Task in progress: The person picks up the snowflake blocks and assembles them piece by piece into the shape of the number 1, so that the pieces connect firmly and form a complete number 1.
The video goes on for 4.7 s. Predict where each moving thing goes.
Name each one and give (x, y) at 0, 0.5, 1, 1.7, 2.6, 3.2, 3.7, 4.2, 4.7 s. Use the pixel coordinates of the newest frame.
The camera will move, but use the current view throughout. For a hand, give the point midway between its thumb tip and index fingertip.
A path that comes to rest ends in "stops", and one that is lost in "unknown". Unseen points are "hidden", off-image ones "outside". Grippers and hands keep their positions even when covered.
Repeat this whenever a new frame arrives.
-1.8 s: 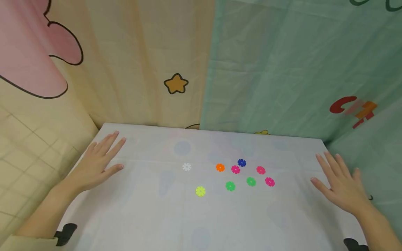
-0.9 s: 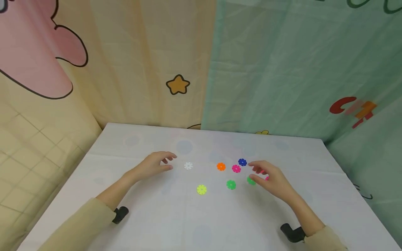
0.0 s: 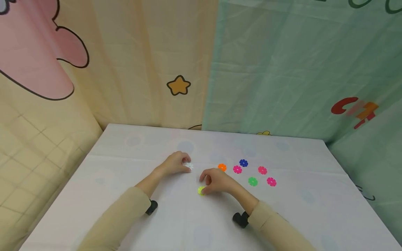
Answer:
white snowflake block: (189, 166) (189, 165) (188, 166) (195, 172) (202, 183) (204, 183) (203, 185) (206, 191) (208, 184)
yellow snowflake block: (202, 190) (202, 190) (204, 189) (209, 174) (211, 176) (210, 177) (209, 177) (208, 183) (212, 178)
left hand: (188, 167) (188, 167) (187, 169) (193, 174) (202, 184) (203, 185) (203, 185) (206, 190) (208, 184)
right hand: (200, 189) (198, 193) (199, 192) (206, 174) (210, 176) (209, 178) (209, 180) (208, 185) (213, 180)

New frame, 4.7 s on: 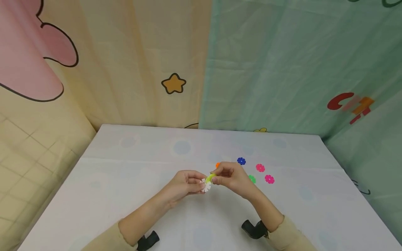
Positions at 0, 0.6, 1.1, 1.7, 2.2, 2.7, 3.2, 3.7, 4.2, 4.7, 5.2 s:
white snowflake block: (206, 185) (204, 190) (204, 193) (202, 195) (199, 192) (198, 189) stops
yellow snowflake block: (210, 178) (209, 182) (209, 184) (207, 184) (204, 180) (203, 178) stops
magenta snowflake block: (269, 179) (269, 179) (269, 179) (269, 179) (269, 179) (269, 179) (269, 179) (269, 179) (269, 179) (266, 177) (259, 175)
right hand: (211, 181) (210, 183) (208, 184) (211, 181) (234, 175) (262, 169) (272, 172) (269, 178) (269, 181) (264, 179) (258, 174)

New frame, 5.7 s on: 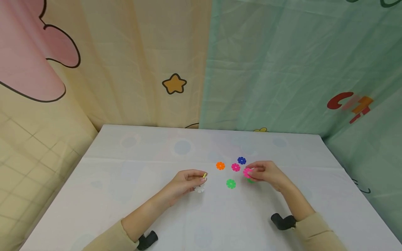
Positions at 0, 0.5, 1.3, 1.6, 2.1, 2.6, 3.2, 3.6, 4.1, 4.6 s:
magenta snowflake block: (248, 173) (237, 173) (218, 172) (216, 173) (214, 173) (214, 170) (213, 172) stops
right hand: (247, 171) (237, 172) (216, 171) (213, 172) (212, 172) (211, 169) (210, 170) (211, 170) (213, 170) (214, 172)

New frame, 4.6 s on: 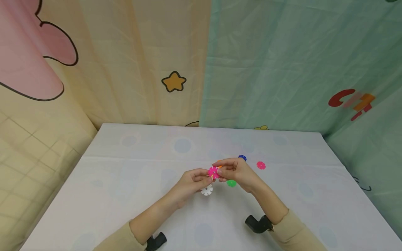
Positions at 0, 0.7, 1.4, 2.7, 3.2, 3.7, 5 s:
green snowflake block: (253, 176) (253, 176) (253, 176) (253, 176) (251, 176) (252, 176) (231, 169)
left hand: (212, 179) (211, 177) (207, 176) (204, 176) (206, 176) stops
right hand: (214, 171) (213, 174) (223, 170) (254, 173) (250, 177) (251, 178) (232, 168)

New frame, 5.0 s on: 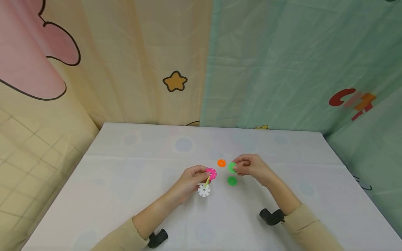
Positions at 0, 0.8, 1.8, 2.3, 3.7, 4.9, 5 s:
white snowflake block: (204, 190) (206, 191) (201, 191) (198, 195) (203, 198) stops
yellow snowflake block: (208, 181) (209, 181) (204, 182) (202, 186) (206, 188) stops
magenta snowflake block: (212, 174) (213, 174) (210, 175) (208, 179) (213, 180) (210, 183) (210, 183)
green snowflake block: (232, 167) (218, 164) (213, 165) (210, 169) stops
right hand: (233, 167) (218, 163) (213, 165) (209, 169) (211, 170) (232, 164) (236, 163)

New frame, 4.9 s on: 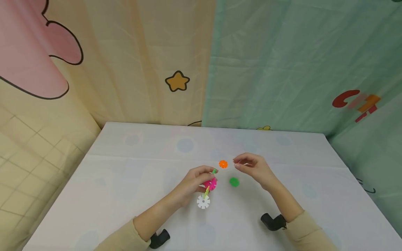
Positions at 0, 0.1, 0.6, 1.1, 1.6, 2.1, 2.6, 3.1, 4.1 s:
pink snowflake block: (264, 165) (264, 165) (264, 165) (264, 165) (264, 165) (263, 165) (263, 165) (260, 166) (233, 163)
right hand: (234, 165) (238, 164) (255, 161) (263, 162) (266, 163) (263, 167) (263, 167) (261, 165) (233, 164)

